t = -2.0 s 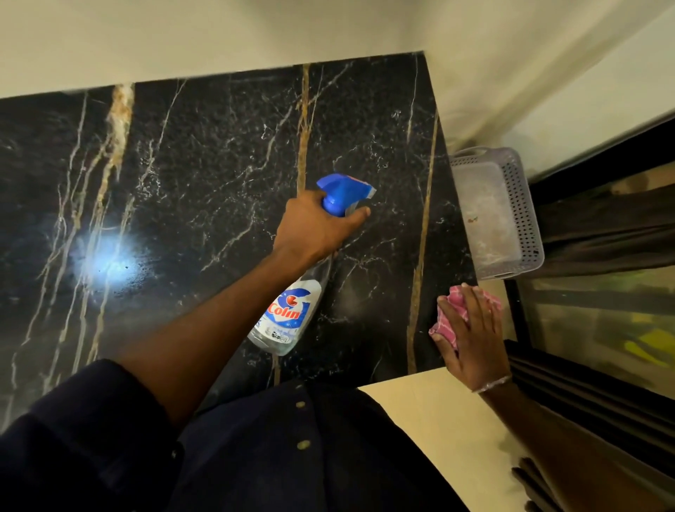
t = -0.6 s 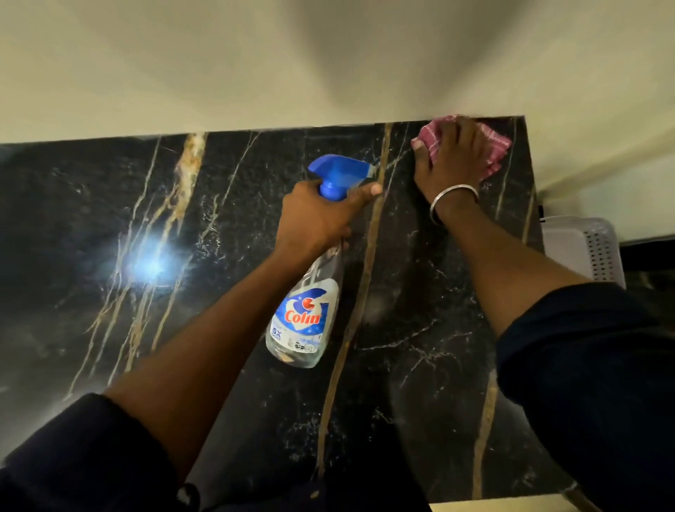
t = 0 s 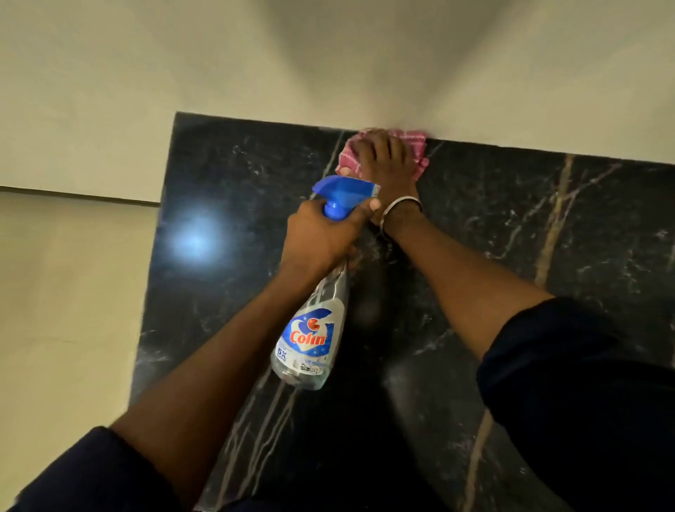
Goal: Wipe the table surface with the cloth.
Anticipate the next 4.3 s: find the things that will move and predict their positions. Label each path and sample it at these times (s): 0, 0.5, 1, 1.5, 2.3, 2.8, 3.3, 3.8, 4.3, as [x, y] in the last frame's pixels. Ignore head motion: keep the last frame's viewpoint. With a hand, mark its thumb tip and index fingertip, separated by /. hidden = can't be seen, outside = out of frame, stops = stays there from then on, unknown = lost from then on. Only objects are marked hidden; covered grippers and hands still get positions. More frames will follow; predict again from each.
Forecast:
clear Colin spray bottle with blue nozzle: [321, 291] [188, 275] [278, 279] [471, 302] [388, 296] [237, 325] [197, 333] [165, 447] outside
pink checked cloth: [384, 155] [351, 148] [316, 141] [636, 190] [567, 182] [270, 145] [206, 134] [175, 251] [161, 417]
left hand: [374, 195]/[353, 214] [210, 165]/[207, 193] [317, 173]/[307, 201] [541, 207]/[502, 225] [446, 202]/[420, 212] [260, 223]/[254, 245] [195, 234]/[195, 246] [145, 339]/[152, 349] [78, 462]/[95, 479]

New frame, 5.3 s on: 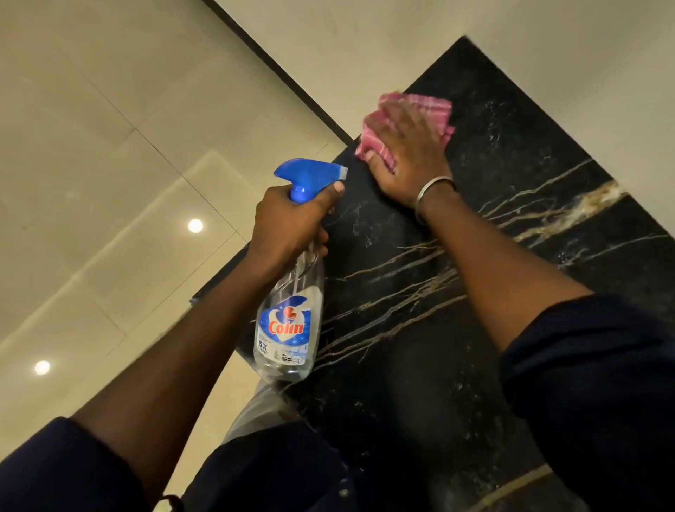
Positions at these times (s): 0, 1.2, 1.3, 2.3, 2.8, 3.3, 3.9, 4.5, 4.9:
clear Colin spray bottle with blue nozzle: [294, 279] [232, 320] [230, 336] [320, 496] outside outside [361, 443] [423, 375] [418, 329]
pink checked cloth: [406, 129] [292, 280] [289, 295] [424, 479] outside outside [395, 377] [634, 466] outside
left hand: [335, 180]/[324, 201] [295, 233]/[281, 245] [297, 251]/[282, 260] [415, 468]/[393, 433] outside outside/[471, 500] [473, 408]/[441, 392] [542, 354]/[507, 334] [535, 298]/[491, 291]
right hand: [372, 158]/[373, 120] [238, 296]/[258, 255] [232, 316]/[250, 274] [378, 477]/[412, 446] outside outside [347, 383]/[366, 348] [586, 449]/[619, 430] outside

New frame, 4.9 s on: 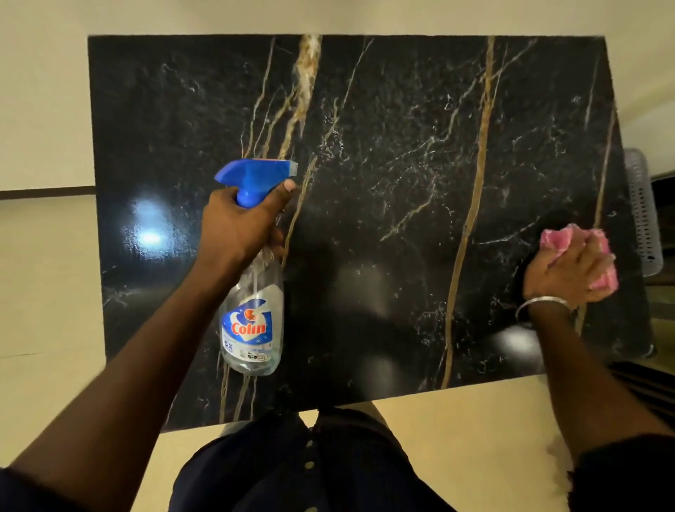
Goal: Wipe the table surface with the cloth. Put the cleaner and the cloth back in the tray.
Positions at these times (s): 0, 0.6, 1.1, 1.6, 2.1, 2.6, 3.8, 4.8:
clear Colin spray bottle with blue nozzle: [252, 278] [225, 229] [248, 226] [362, 239] [437, 241] [476, 286] [612, 208] outside
pink checked cloth: [578, 260] [307, 166] [300, 185] [533, 149] [528, 210] [506, 225] [613, 224] [634, 219]
left hand: [288, 177]/[276, 199] [257, 120]/[249, 160] [277, 116]/[263, 153] [388, 132]/[361, 157] [480, 128]/[444, 153] [516, 166]/[490, 179] outside/[657, 160] outside
right hand: [551, 247]/[580, 238] [272, 197]/[276, 160] [288, 228]/[273, 190] [501, 176]/[506, 138] [494, 229]/[502, 192] [518, 217]/[530, 187] [623, 230]/[621, 214] [642, 215]/[625, 218]

